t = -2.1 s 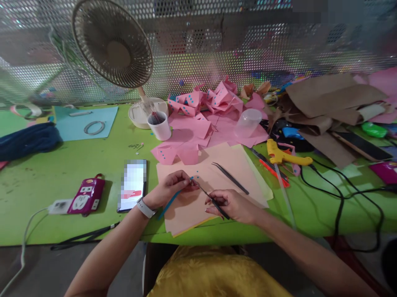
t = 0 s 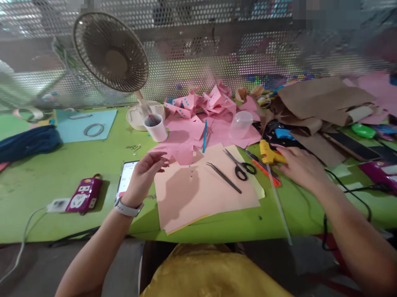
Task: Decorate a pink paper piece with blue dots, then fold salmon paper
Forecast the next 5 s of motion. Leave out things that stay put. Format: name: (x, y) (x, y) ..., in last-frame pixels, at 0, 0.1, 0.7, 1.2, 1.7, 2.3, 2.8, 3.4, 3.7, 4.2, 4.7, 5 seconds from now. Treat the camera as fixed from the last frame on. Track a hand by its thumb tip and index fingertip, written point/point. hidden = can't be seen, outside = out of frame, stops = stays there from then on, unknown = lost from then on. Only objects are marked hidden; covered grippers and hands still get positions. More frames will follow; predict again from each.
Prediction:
blue paper strip: (205, 136) (205, 136) (205, 136) (198, 149) (194, 153) (195, 151) (194, 148) stops
metal tweezers: (225, 177) (225, 177) (221, 173) (216, 166) (210, 167) (214, 158) (207, 159) (209, 157) (215, 159) (213, 162) (210, 164) (209, 165)
pink paper piece with blue dots: (174, 153) (174, 153) (169, 153) (163, 147) (160, 146) (153, 147) (155, 152) (157, 156) (157, 155) (160, 152) stops
left hand: (167, 161)/(168, 155) (171, 165)/(171, 159) (182, 156)/(180, 159) (172, 152)/(170, 152) (172, 150)/(166, 145) (166, 151)/(160, 145) (170, 153)/(166, 153) (172, 154)/(167, 155) (171, 154)/(167, 157) (172, 153)/(169, 153) stops
right hand: (280, 164)/(275, 149) (273, 161)/(267, 152) (226, 177)/(229, 180) (218, 167)/(216, 165) (204, 168)/(202, 166) (214, 160)/(212, 158) (206, 162)/(202, 164) (203, 158)/(202, 162) (205, 160)/(204, 163) (201, 161)/(200, 161) (200, 163)/(196, 163) (200, 164)/(196, 163)

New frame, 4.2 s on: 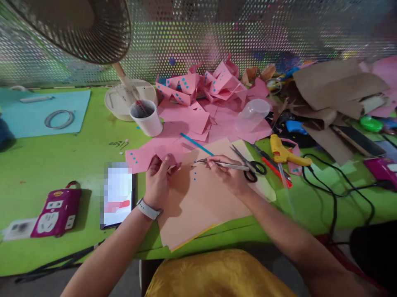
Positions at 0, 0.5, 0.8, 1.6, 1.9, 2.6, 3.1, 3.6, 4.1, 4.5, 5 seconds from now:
metal tweezers: (223, 165) (220, 168) (219, 169) (220, 170) (221, 168) (217, 174) (218, 174) (228, 184) (221, 169) (220, 164) (216, 169)
pink paper piece with blue dots: (154, 154) (154, 154) (154, 154) (155, 154) (154, 154) (155, 154) (155, 155) (164, 161) (154, 156) stops
left hand: (171, 156)/(167, 154) (171, 156)/(168, 154) (171, 156)/(168, 154) (172, 156)/(168, 154) (172, 156)/(169, 153) (172, 156)/(169, 153) (172, 155)/(169, 154) (181, 162)/(178, 160) (174, 158)/(168, 158) stops
right hand: (208, 164)/(205, 162) (206, 166)/(201, 164) (206, 167)/(200, 165) (206, 167)/(201, 165) (207, 166)/(203, 165) (205, 170)/(199, 169) (206, 171)/(199, 169) (213, 176)/(202, 171) (207, 167)/(202, 162) (206, 163)/(204, 161) (204, 168)/(199, 166)

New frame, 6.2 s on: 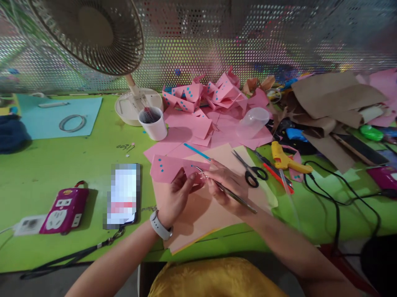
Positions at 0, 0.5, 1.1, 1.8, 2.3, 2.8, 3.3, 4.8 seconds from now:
metal tweezers: (226, 191) (226, 192) (228, 185) (229, 173) stops
right hand: (210, 182)/(201, 176) (209, 182)/(199, 176) (211, 179)/(204, 174) (213, 171)/(208, 166) stops

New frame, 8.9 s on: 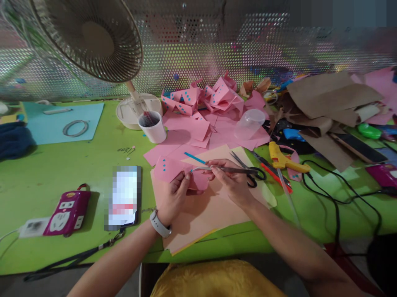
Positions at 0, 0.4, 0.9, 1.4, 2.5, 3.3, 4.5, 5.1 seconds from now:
metal tweezers: (226, 169) (226, 170) (226, 169) (227, 169) (228, 167) (229, 168) (227, 175) (227, 178)

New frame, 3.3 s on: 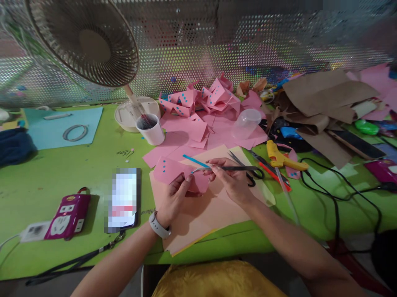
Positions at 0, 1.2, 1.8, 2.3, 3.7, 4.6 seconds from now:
metal tweezers: (226, 167) (224, 175) (224, 177) (227, 172) (227, 181) (224, 182)
right hand: (211, 166)/(210, 163) (209, 172)/(205, 167) (209, 174)/(204, 169) (212, 169)/(208, 166) (210, 171)/(203, 165) (205, 175)/(202, 168)

